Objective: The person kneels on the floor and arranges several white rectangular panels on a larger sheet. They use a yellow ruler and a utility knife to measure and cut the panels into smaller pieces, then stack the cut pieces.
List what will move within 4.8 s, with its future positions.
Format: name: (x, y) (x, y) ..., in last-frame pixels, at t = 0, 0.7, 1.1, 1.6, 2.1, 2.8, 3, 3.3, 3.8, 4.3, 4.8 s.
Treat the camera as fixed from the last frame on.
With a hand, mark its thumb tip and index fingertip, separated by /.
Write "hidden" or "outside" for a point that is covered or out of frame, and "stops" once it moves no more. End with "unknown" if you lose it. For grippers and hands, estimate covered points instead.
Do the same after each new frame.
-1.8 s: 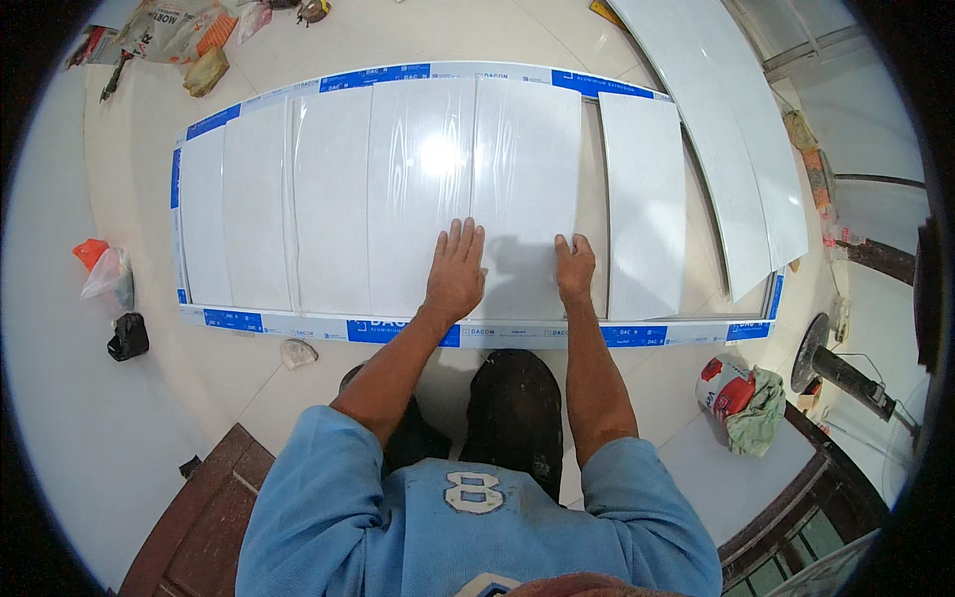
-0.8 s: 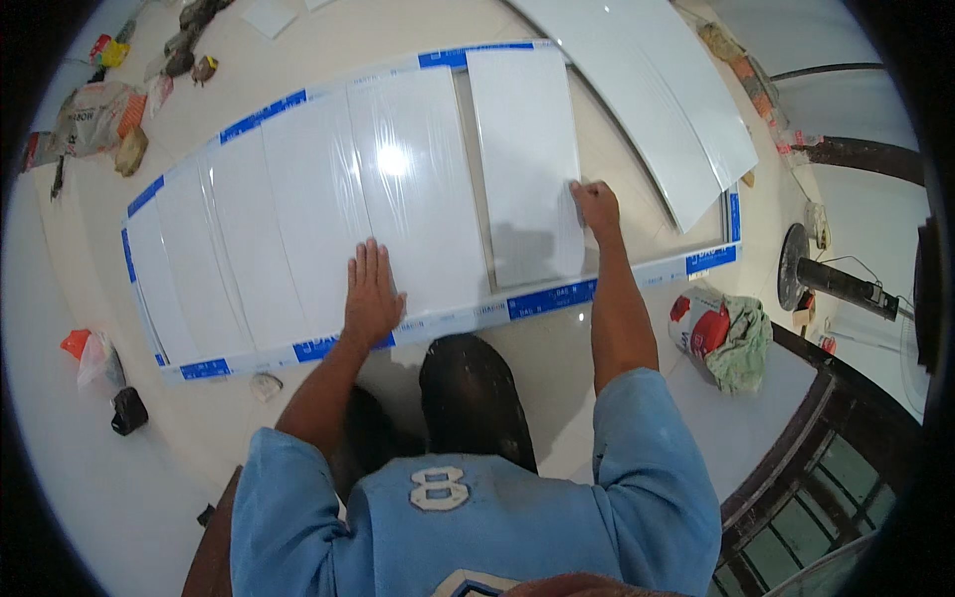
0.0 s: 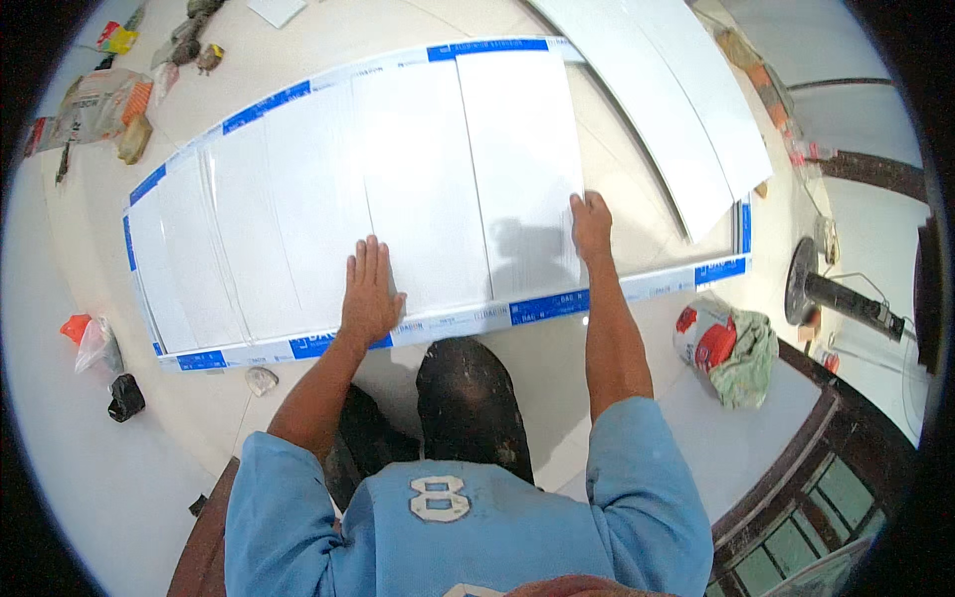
short white panel: (524, 167) (522, 171) (528, 167) (538, 181) (536, 162) stops
long white panel: (639, 90) (639, 90) (639, 90) (639, 90) (660, 92) (663, 90) (671, 98) (711, 128) (725, 142) (744, 143) (707, 165)
long white panel: hidden hidden hidden hidden hidden hidden hidden (611, 172) (604, 157) (630, 140) (612, 134)
left hand: (399, 294)/(379, 245) (405, 294)/(385, 243) (408, 301)/(404, 248) (403, 304)/(398, 249) (541, 218)/(535, 211) (606, 163)/(611, 169) (607, 156)/(616, 159) (586, 164)/(576, 164) (579, 212)/(548, 180) (588, 224)/(563, 189) (578, 228)/(552, 190)
right hand: (573, 197)/(576, 196) (575, 200)/(578, 197) (559, 211)/(575, 197) (551, 232)/(585, 208) (686, 210)/(692, 224) (657, 231)/(659, 242) (684, 228)/(681, 233) (727, 221)/(713, 223) (737, 242)/(727, 240) (759, 237)/(744, 232) (693, 303)/(680, 293)

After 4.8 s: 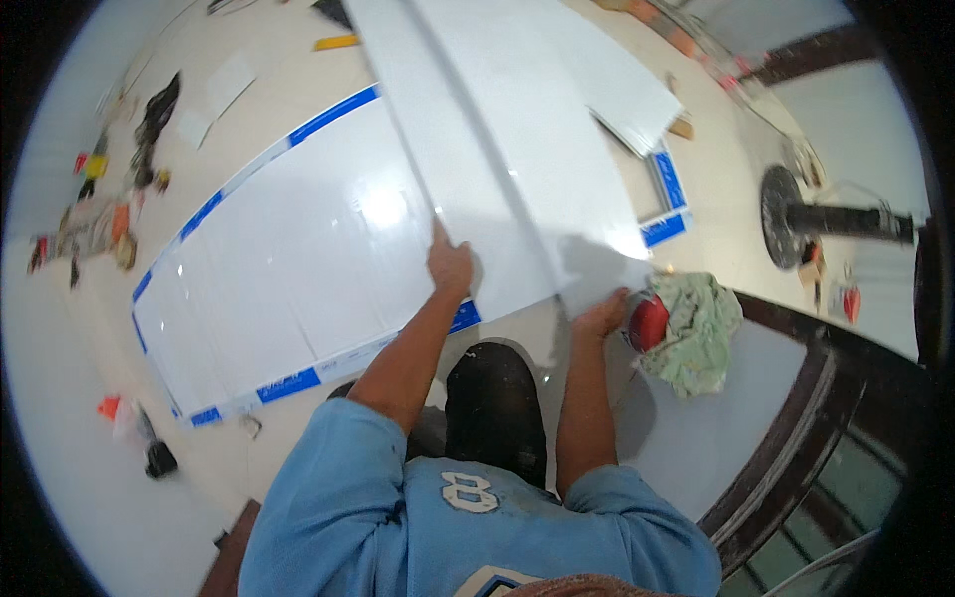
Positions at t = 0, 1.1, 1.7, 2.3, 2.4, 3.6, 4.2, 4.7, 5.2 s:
long white panel: (537, 134) (512, 110) (540, 118) (551, 111) (554, 113) (543, 115) (521, 111) stops
long white panel: (612, 82) (575, 59) (693, 53) (703, 84) (707, 86) (728, 100) (678, 120) (566, 207) (539, 218)
left hand: (468, 245)/(434, 218) (514, 210)/(503, 201) (540, 204)/(529, 182) (562, 194)/(545, 173) (564, 195)/(549, 174) (538, 207)/(526, 208) (375, 403)/(367, 397) (358, 449)/(349, 437) (335, 442)/(333, 430)
right hand: (626, 284)/(614, 277) (623, 97)/(651, 76) (769, 113)/(789, 123) (827, 215)/(845, 236) (832, 220)/(849, 242) (780, 184)/(783, 206) (705, 268)/(711, 296) (632, 319)/(638, 335) (603, 308)/(621, 313)

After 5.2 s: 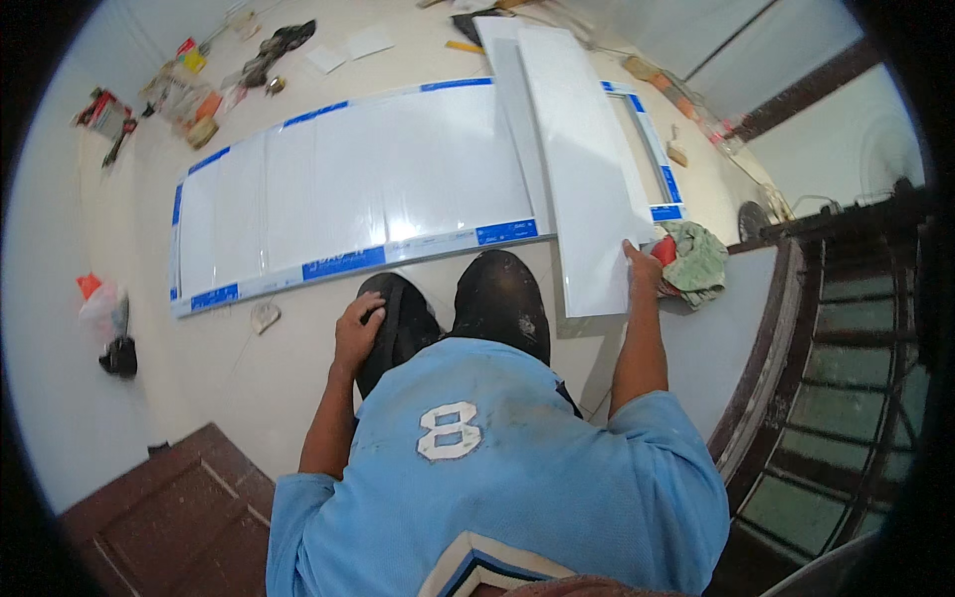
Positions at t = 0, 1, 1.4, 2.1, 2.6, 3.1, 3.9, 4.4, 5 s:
long white panel: (634, 187) (634, 187) (634, 187) (634, 187) (634, 187) (587, 114) (587, 113) (528, 140) (419, 168)
long white panel: (515, 112) (515, 112) (515, 112) (515, 112) (515, 112) (496, 128) (490, 124) (501, 135) hidden
long white panel: (585, 161) (606, 197) (612, 194) (588, 167) (544, 124) (523, 126) (519, 117) (504, 125) hidden
left hand: (376, 315)/(377, 304) (370, 340)/(367, 327) (369, 339)/(366, 327) (384, 311)/(380, 302) (515, 199)/(499, 203) (528, 199)/(520, 210) (513, 164)/(509, 171) (510, 172)/(515, 185) (467, 205)/(445, 197)
right hand: (620, 243)/(631, 260) (625, 274)/(626, 290) (622, 265)/(628, 285) (613, 248)/(623, 266) (578, 190)/(594, 207) (604, 194)/(626, 193) (641, 177)/(651, 197) (583, 199)/(598, 218) (509, 201)/(522, 209)

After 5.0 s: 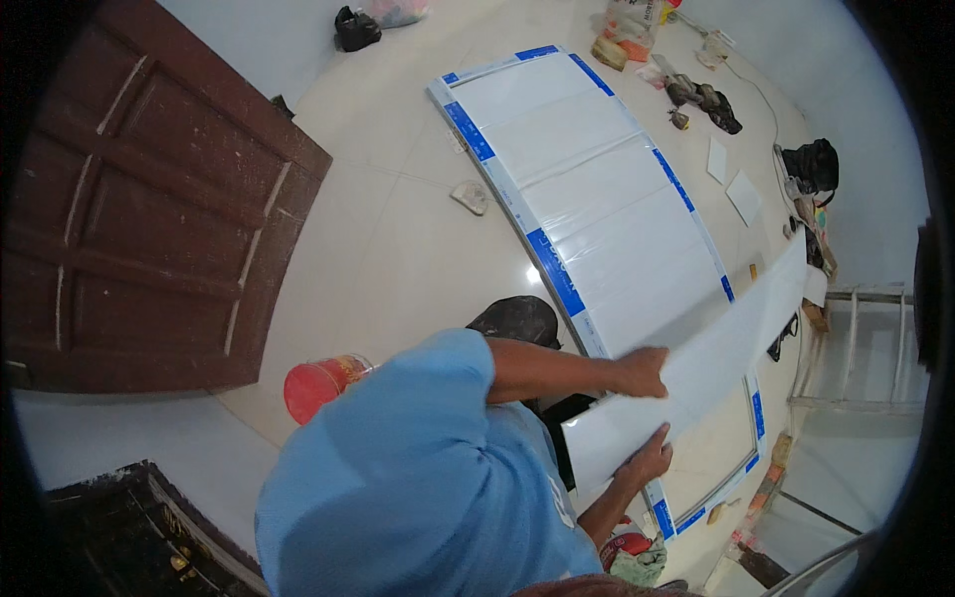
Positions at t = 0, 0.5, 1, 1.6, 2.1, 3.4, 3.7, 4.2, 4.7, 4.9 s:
long white panel: (701, 366) (498, 163) (382, 181) (384, 181) (389, 181) (386, 102) stops
door frame with blue tape and white panels: (619, 239) (619, 239) (619, 239) (619, 239) (619, 239) (619, 239) (578, 162) (601, 172) stops
left hand: (662, 397)/(661, 369) (495, 251)/(488, 232) (383, 251)/(380, 242) (361, 244)/(359, 253) (369, 233)/(361, 243) (440, 201)/(436, 176) (500, 177)/(496, 166) (511, 173)/(488, 170) (507, 188)/(486, 189) (507, 201)/(486, 203)
right hand: (668, 425)/(660, 432) (547, 263)/(585, 255) (420, 244)/(449, 233) (589, 340)/(598, 344) (539, 455)/(530, 461) (547, 394)/(558, 401) (593, 378)/(611, 370) (587, 385)/(599, 378) (580, 384)/(593, 371) (576, 381)/(589, 366)

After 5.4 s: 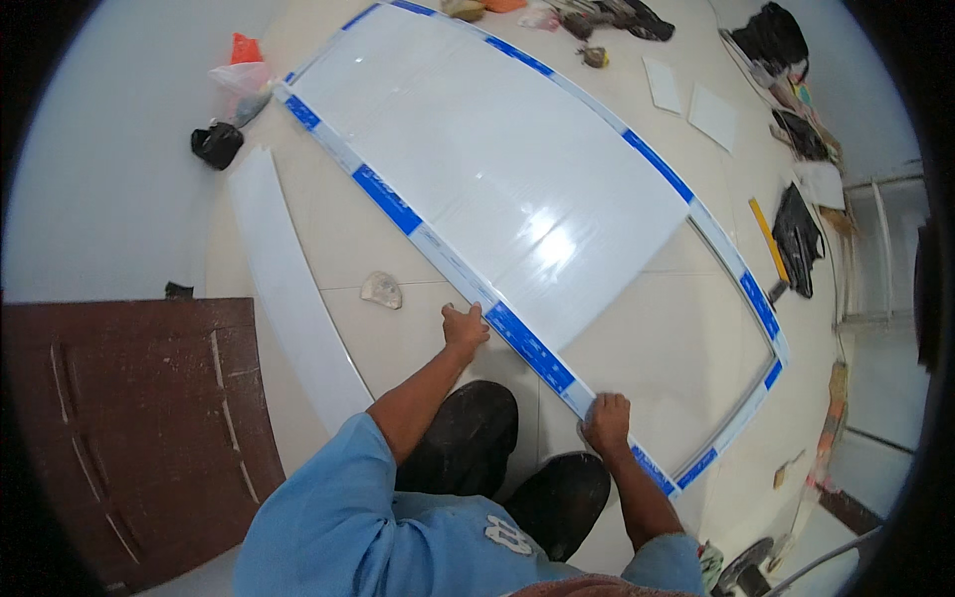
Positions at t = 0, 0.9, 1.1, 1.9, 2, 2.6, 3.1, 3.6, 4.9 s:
long white panel: (291, 291) (291, 291) (291, 291) (291, 291) (291, 291) (307, 352) (301, 364) (276, 430) (700, 295)
door frame with blue tape and white panels: (537, 201) (589, 191) (569, 227) (543, 205) stops
left hand: (477, 304)/(452, 305) (514, 305)/(481, 276) (526, 336)/(495, 295) (466, 364)/(445, 330) (416, 382)/(388, 361) (391, 421)/(367, 426) (377, 413)/(387, 400) (333, 462)/(337, 437) (520, 357)/(499, 293)
right hand: (584, 420)/(596, 400) (573, 357)/(594, 347) (597, 294)/(594, 297) (607, 309)/(604, 315) (641, 337)/(636, 337) (691, 492)/(691, 482) (702, 512)/(704, 498) (667, 500)/(673, 480) (722, 282)/(726, 295)

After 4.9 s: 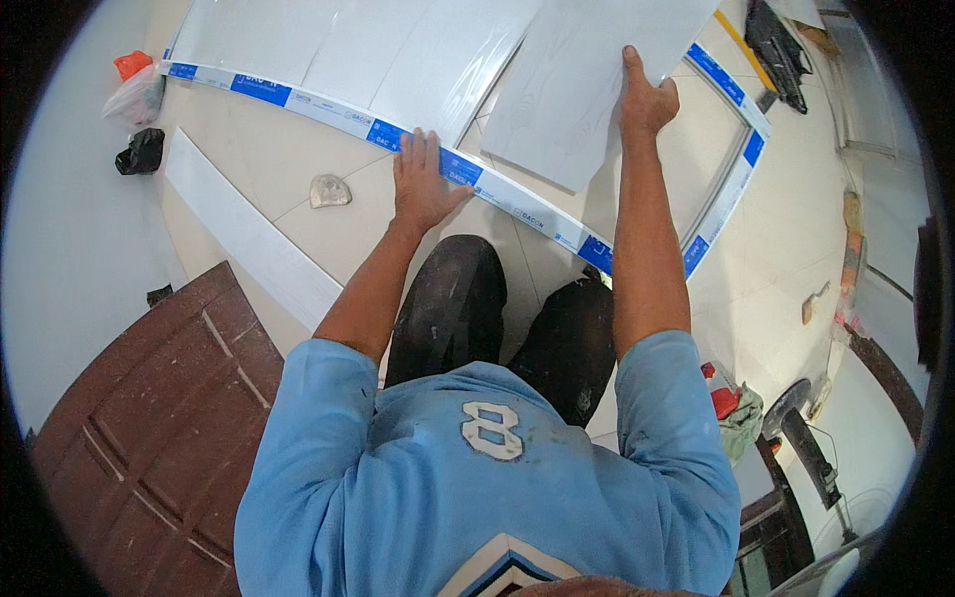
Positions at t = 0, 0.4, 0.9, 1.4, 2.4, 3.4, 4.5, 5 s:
long white panel: (597, 52) (558, 64) (568, 66) (566, 55) (585, 26) (559, 66) (702, 38) hidden
left hand: (470, 188)/(430, 133) (470, 193)/(447, 133) (471, 197)/(457, 140) (469, 200)/(459, 142) (468, 165)/(459, 133) (456, 164)/(449, 132) (580, 74)/(559, 80) unknown
right hand: (623, 51)/(640, 70) (597, 60)/(610, 79) (594, 78)/(606, 100) (589, 82)/(599, 103) (571, 96)/(581, 109) (587, 112)/(577, 116) (714, 126)/(692, 123) unknown

